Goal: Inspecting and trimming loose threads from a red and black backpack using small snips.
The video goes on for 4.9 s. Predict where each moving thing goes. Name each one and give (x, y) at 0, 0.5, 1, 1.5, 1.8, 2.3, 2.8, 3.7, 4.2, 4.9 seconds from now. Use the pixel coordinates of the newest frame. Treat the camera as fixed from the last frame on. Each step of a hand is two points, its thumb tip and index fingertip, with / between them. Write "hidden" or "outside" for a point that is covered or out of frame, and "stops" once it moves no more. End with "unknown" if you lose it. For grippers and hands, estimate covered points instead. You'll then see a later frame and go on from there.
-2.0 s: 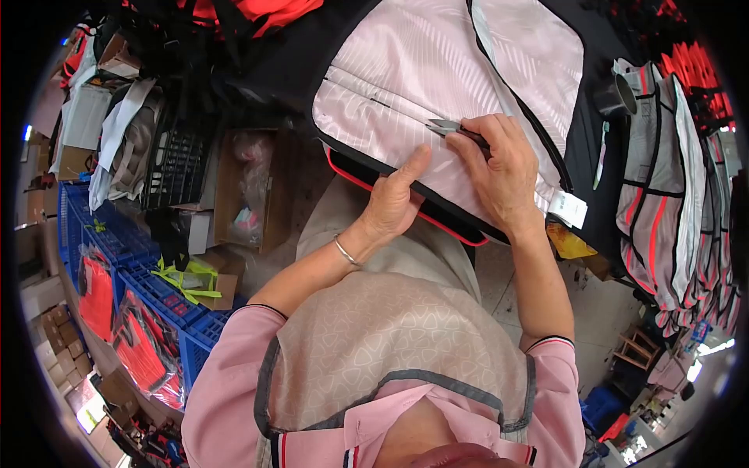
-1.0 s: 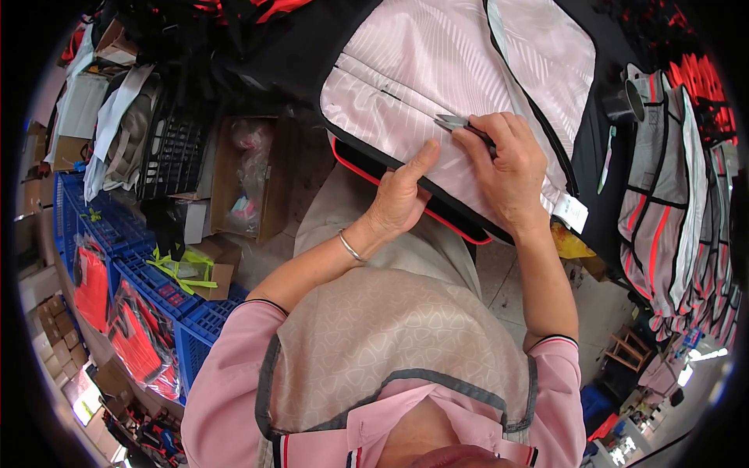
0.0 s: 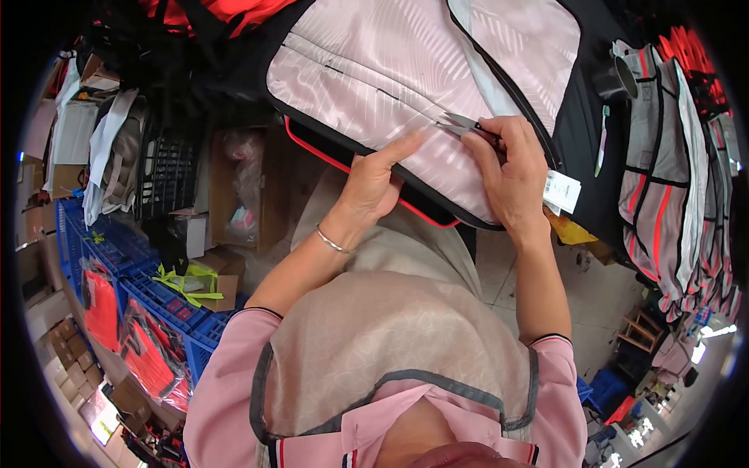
red and black backpack with pale pink lining: (427, 91) (428, 93) (429, 92) (430, 91) (435, 91) (431, 92) (430, 92) (446, 70) (440, 80) (438, 82)
small black snips with orange cord: (470, 126) (468, 131) (482, 120) (520, 158) (510, 161) (510, 163) (509, 160) (585, 125) (577, 119) (577, 119)
left hand: (417, 135)/(419, 116) (420, 137)/(419, 118) (423, 142)/(414, 119) (461, 166)/(465, 166) (461, 161)/(471, 158) (458, 160)/(470, 161) (459, 159)/(468, 158) (448, 159)/(454, 154) (298, 101)/(312, 102) (295, 66)/(298, 66)
right hand: (468, 132)/(481, 121) (462, 142)/(482, 133) (475, 127)/(490, 125) (504, 152)/(513, 148) (499, 168)/(518, 165) (500, 167)/(516, 164) (499, 164)/(515, 162) (585, 124)/(577, 132) (659, 87)/(663, 72) (392, 167)/(389, 116)

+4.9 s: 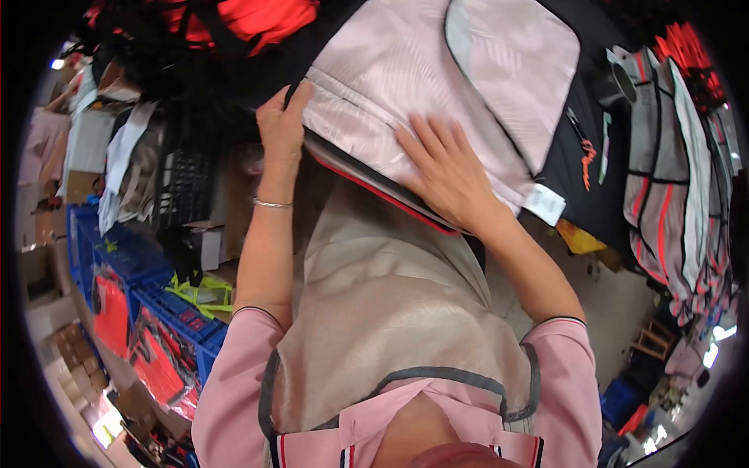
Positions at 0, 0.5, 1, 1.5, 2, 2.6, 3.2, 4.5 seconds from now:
red and black backpack with pale pink lining: (442, 99) (439, 86) (424, 90) (434, 96) (434, 96) (421, 98) (419, 119) (430, 132)
green and white toothbrush: (605, 147) (605, 147) (600, 140) (603, 74) (628, 93) (624, 101) outside (469, 119)
left hand: (309, 87)/(311, 86) (300, 77)/(299, 72) (278, 92)/(286, 90) (372, 5)/outside (400, 16)/(406, 12) outside (379, 27)/(378, 18) (403, 79)/(418, 81)
right hand: (403, 181)/(399, 133) (403, 239)/(401, 208) (591, 150)/(600, 149) (612, 102)/(613, 98) (635, 94)/(633, 97) (643, 114)/(641, 113) (497, 24)/(491, 14) (493, 160)/(487, 141)

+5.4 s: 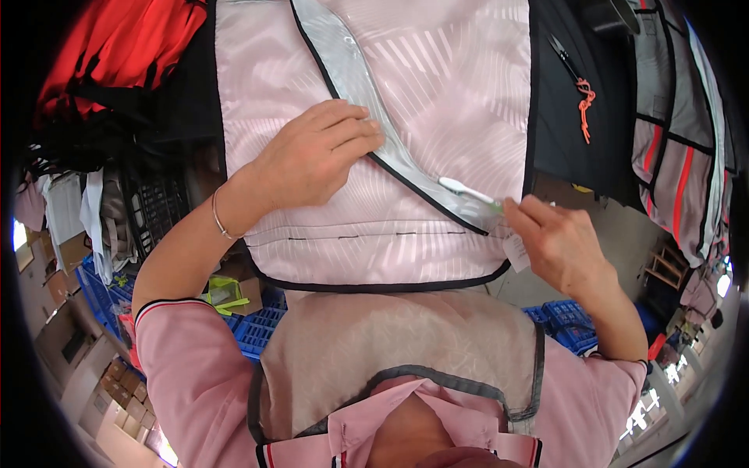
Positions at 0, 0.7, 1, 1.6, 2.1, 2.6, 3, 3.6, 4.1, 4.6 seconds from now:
red and black backpack with pale pink lining: (374, 123) (376, 134) (368, 111) (369, 89) (118, 23) (351, 38) (358, 48) (369, 52) (373, 60) (374, 70)
green and white toothbrush: (477, 195) (516, 211) (532, 220) (610, 77) (660, 102) (664, 29) (628, 18) (637, 34) outside (281, 17)
left hand: (349, 152)/(380, 139) (353, 165)/(388, 160) (348, 177)/(387, 163) (352, 254)/(384, 235) (113, 130)/(130, 82) (210, 178)/(244, 141) (264, 189)/(231, 151) (230, 141)/(167, 136) (229, 41)/(221, 25) (247, 50)/(237, 31)
right hand: (524, 224)/(506, 199) (557, 243)/(547, 221) (569, 237)/(564, 219) (602, 93)/(614, 86) (646, 120)/(657, 114) (675, 67)/(672, 56) (637, 26)/(633, 26) (654, 42)/(656, 44) outside (334, 28)/(297, 8)

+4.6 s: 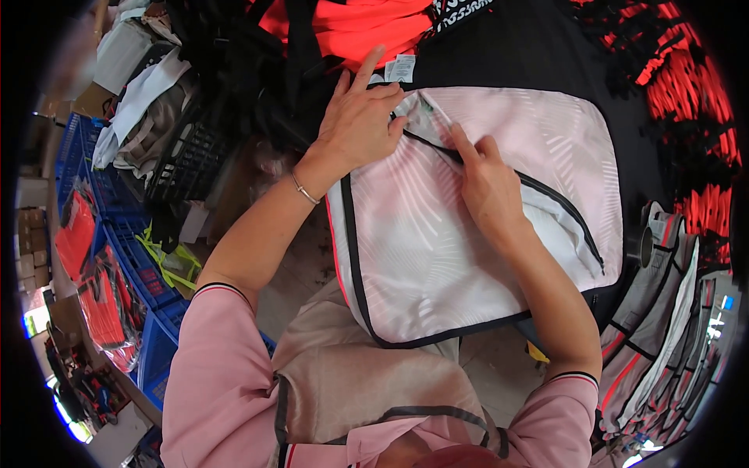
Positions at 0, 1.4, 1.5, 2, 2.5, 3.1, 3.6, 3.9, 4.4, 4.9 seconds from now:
red and black backpack with pale pink lining: (468, 211) (459, 230) (464, 228) (461, 234) (486, 236) (497, 249) (490, 227) (479, 225) (477, 224) (483, 229)
green and white toothbrush: (444, 119) (499, 213) (488, 204) (534, 247) (571, 301) (559, 296) (589, 242) (568, 268) (567, 297) (562, 304)
left hand: (401, 120)/(403, 94) (419, 223)/(443, 216) (440, 247)/(465, 237) (431, 246)/(453, 238) (466, 247)/(491, 235) (503, 327)/(531, 309) (526, 287)/(550, 286) (521, 301)/(537, 298) (520, 299)/(533, 296) (512, 294)/(532, 295)
right hand: (470, 163)/(459, 124) (542, 231)/(521, 214) (530, 225)/(509, 208) (562, 273)/(552, 256) (585, 318)/(577, 302) (567, 322)/(564, 299) (593, 266)/(590, 244) (574, 306)/(572, 277) (575, 336)/(574, 311) (549, 343)/(560, 317)

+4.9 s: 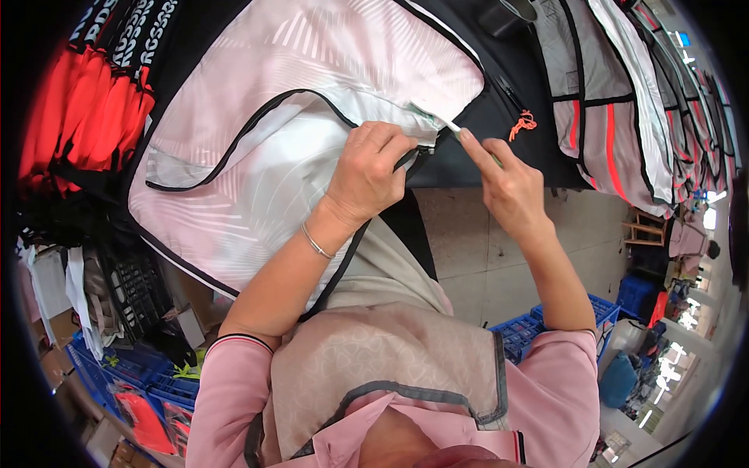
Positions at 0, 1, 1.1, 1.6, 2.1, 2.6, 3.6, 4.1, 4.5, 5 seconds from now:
red and black backpack with pale pink lining: (298, 140) (281, 122) (283, 110) (255, 73) (282, 68) (337, 93) (266, 68) (266, 107) (356, 74) (175, 248)
green and white toothbrush: (448, 124) outside (518, 36) (531, 70) (529, 78) stops
left hand: (393, 161)/(409, 144) (372, 140)/(382, 125) (355, 85)/(371, 67) (263, 72)/(273, 23) (286, 7)/(275, 4) (484, 170)/(490, 121) unknown
right hand: (491, 172)/(467, 138) (453, 41)/(438, 11) (528, 77)/(527, 56) (526, 67)/(530, 57) (268, 167)/(262, 158) (287, 59)/(280, 31) outside outside (212, 81)/(200, 58) (224, 183)/(209, 161)

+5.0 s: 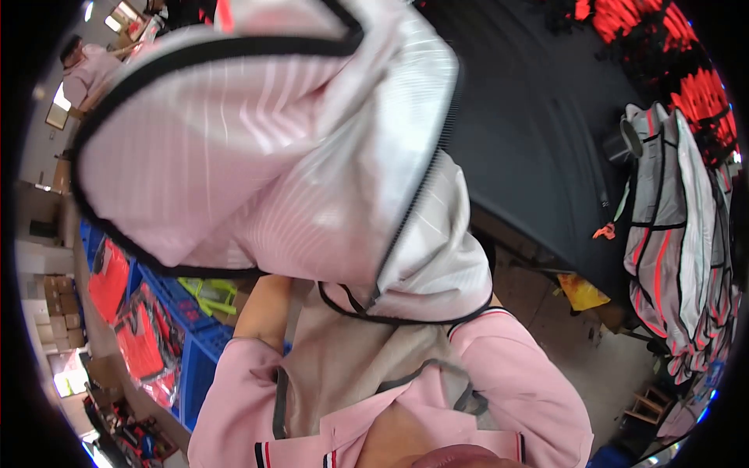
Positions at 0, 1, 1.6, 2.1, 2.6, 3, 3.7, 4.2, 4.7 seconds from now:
red and black backpack with pale pink lining: (304, 164) (322, 211) (314, 230) (287, 236) (273, 269) (268, 275) (304, 265) (320, 243) (349, 234)
left hand: (344, 248)/(353, 223) (288, 156)/(282, 161) (257, 132)/(255, 119) (348, 197)/(344, 184) (256, 157)/(250, 159) (367, 207)/(334, 197) (172, 164)/(190, 173) (258, 204)/(248, 207) (207, 140)/(202, 133)
right hand: (383, 149)/(380, 127) (315, 234)/(315, 220) (353, 310)/(358, 304) (323, 322)/(325, 313) (367, 351)/(370, 342) (368, 359)/(372, 352) (460, 334)/(434, 321) (396, 309)/(392, 307) (519, 299)/(526, 288)

